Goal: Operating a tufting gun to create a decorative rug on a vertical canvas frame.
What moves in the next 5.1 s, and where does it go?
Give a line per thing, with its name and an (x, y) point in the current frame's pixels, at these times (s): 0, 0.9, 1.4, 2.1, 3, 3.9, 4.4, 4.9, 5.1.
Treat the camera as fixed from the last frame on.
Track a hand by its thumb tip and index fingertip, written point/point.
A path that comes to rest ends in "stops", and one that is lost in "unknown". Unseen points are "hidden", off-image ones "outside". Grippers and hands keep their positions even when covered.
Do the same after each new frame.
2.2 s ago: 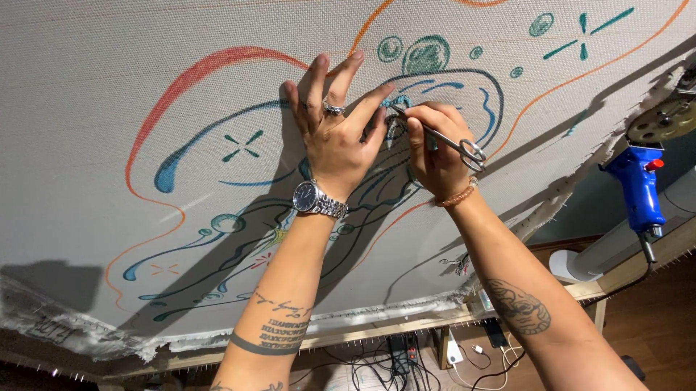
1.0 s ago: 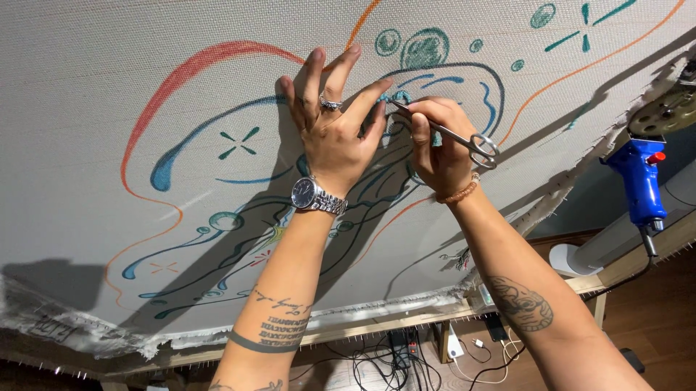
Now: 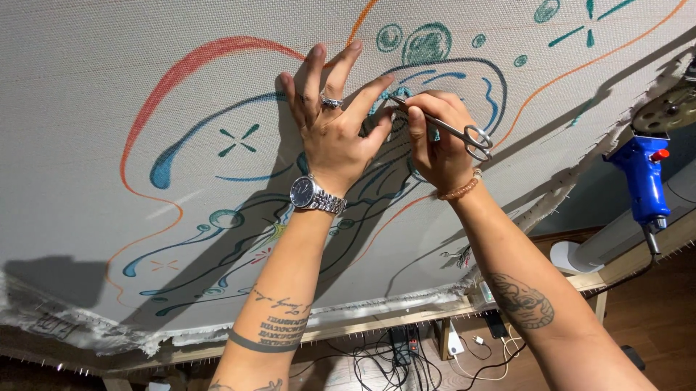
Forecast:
small metal scissors: (446, 127) (449, 131) (465, 138) (460, 134) (466, 137) (484, 131) (495, 132) (539, 143) (528, 160)
left hand: (389, 102)/(392, 75) (392, 104)/(395, 75) (404, 101)/(401, 77) (405, 97)/(403, 75) (406, 95)/(403, 75) (415, 107)/(403, 77) (419, 113)/(408, 74) (414, 176)/(411, 157) (453, 201)/(462, 194)
right hand: (409, 109)/(408, 101) (416, 113)/(414, 104) (428, 117)/(426, 108) (426, 115)/(425, 107) (429, 115)/(428, 107) (448, 112)/(444, 106) (460, 117)/(454, 109) (526, 148)/(506, 163) (522, 178)/(516, 182)

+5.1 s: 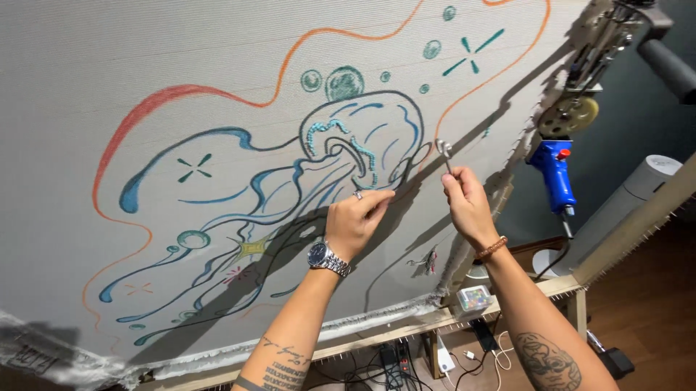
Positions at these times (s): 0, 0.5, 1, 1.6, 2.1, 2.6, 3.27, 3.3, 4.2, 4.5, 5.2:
small metal scissors: (447, 162) (477, 242) (518, 375) (473, 327) (422, 315) (374, 305) (372, 315) (372, 315) (372, 315) (372, 315) hidden
turquoise yarn strand: hidden hidden outside outside outside outside outside outside outside outside (449, 388)
left hand: (387, 203)/(393, 196) (462, 232)/(460, 226) (455, 305)/(450, 306) (411, 352)/(405, 353) (410, 328)/(409, 325) (366, 309)/(364, 309) (405, 387)/(400, 387) outside outside outside (455, 368)/(454, 368)
right hand: (445, 177)/(442, 182) (486, 261)/(477, 250) (520, 382)/(512, 375) (467, 334)/(471, 333) (417, 323)/(416, 325) (447, 333)/(447, 334) outside outside outside outside outside

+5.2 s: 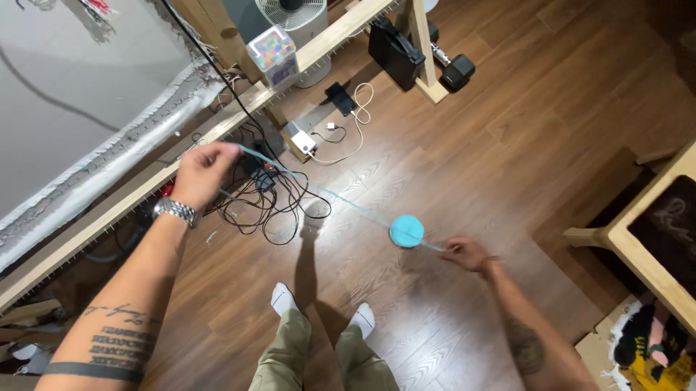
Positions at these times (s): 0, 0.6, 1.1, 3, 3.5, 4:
turquoise yarn strand: (332, 194) (339, 207) (303, 136) hidden (239, 19) outside
left hand: (237, 154)/(240, 155) (287, 192)/(290, 189) outside (155, 210)/(193, 160) outside outside
right hand: (440, 256)/(444, 250) (368, 268)/(361, 274) (587, 192)/(583, 209) unknown

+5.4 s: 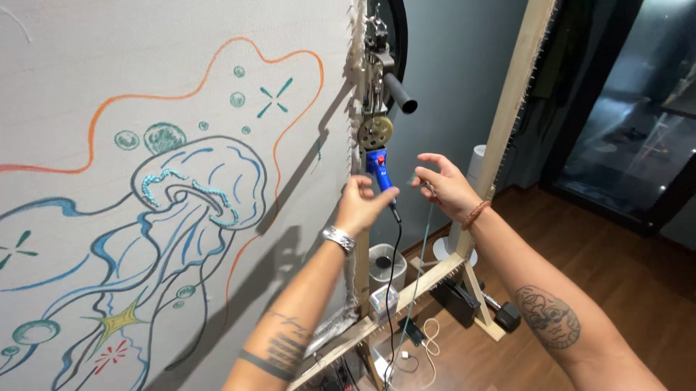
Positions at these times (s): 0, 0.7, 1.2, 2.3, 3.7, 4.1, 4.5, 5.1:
tufting gun with blue handle: (376, 125) (391, 139) (376, 141) (374, 140) (377, 137) (384, 132) (390, 124) (413, 104)
turquoise yarn strand: (428, 217) (417, 220) (416, 198) (405, 158) hidden hidden (381, 277) (391, 276)
left hand: (394, 189)/(370, 182) (367, 213)/(367, 203) (328, 215)/(338, 200) (327, 215)/(336, 198) (353, 92)/(327, 92) (362, 81)/(340, 80) (360, 72)/(339, 76) (359, 92)/(350, 96)
right hand: (417, 169)/(417, 157) (427, 155)/(414, 165) (418, 124)/(418, 116) (395, 87)/(389, 86) (362, 186)/(370, 197) (367, 183)/(374, 194) (375, 178)/(372, 184) (402, 158)/(408, 165)

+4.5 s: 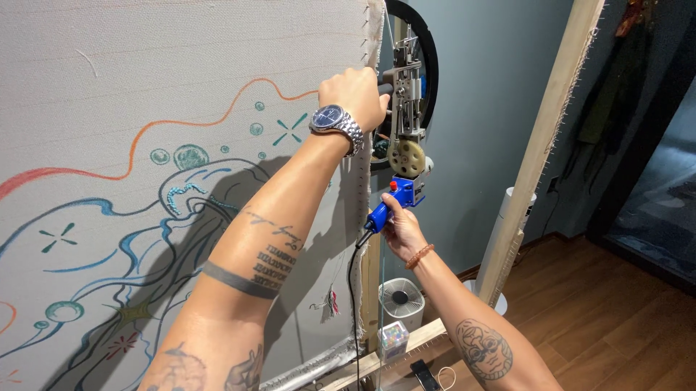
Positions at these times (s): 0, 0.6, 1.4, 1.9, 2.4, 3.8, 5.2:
tufting gun with blue handle: (408, 148) (433, 130) (446, 134) (402, 227) (364, 298) (355, 348) (324, 363)
turquoise yarn strand: (382, 299) (392, 299) (450, 264) hidden hidden hidden (281, 326)
left hand: (379, 95)/(360, 98) (376, 114)/(368, 117) (390, 145)/(381, 147) (342, 242)/(341, 246) (288, 307)/(297, 307) (299, 338)/(294, 340) (268, 354)/(264, 360)
right hand: (387, 198)/(384, 204) (416, 182)/(422, 190) (438, 185)/(449, 185) (439, 247)/(438, 241) (412, 335)/(406, 307) (400, 363)/(384, 337) (284, 331)/(285, 320)

